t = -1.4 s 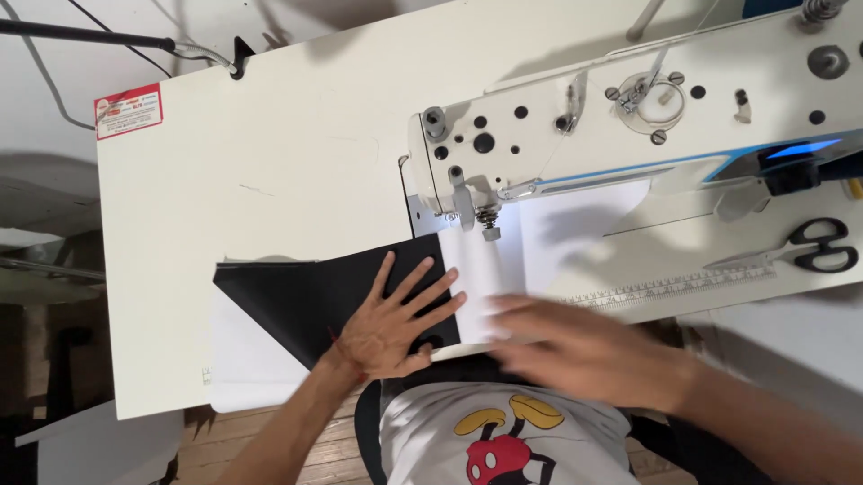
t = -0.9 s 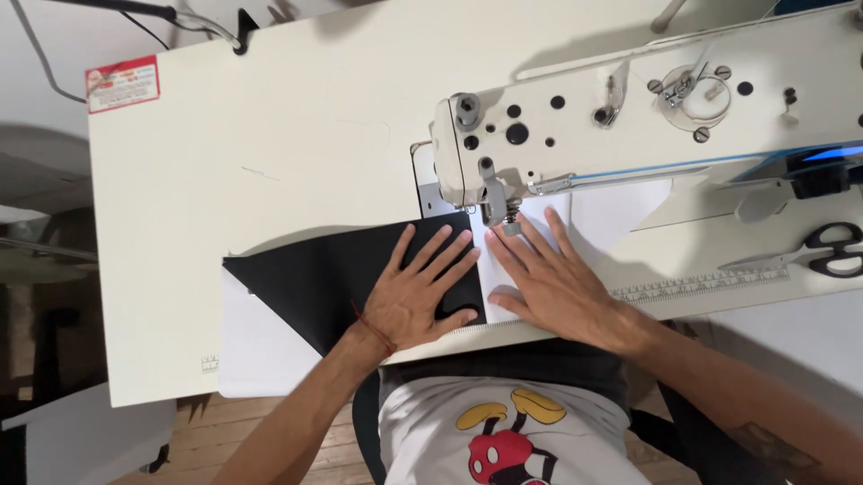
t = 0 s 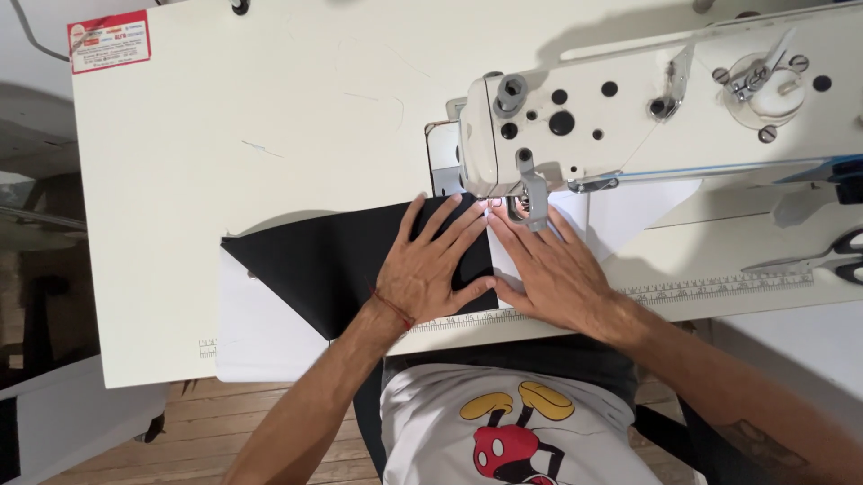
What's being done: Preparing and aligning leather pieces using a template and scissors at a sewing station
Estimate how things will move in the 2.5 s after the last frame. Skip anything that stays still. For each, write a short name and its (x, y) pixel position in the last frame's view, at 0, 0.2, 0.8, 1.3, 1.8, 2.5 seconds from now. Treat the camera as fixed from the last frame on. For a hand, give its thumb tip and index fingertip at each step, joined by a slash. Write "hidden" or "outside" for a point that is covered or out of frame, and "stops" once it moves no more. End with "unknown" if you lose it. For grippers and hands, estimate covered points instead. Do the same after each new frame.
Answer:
right hand: (489, 282)/(488, 219) (492, 275)/(489, 215) (496, 273)/(494, 216) (498, 275)/(497, 219) (550, 199)/(547, 206) (743, 244)/(771, 212)

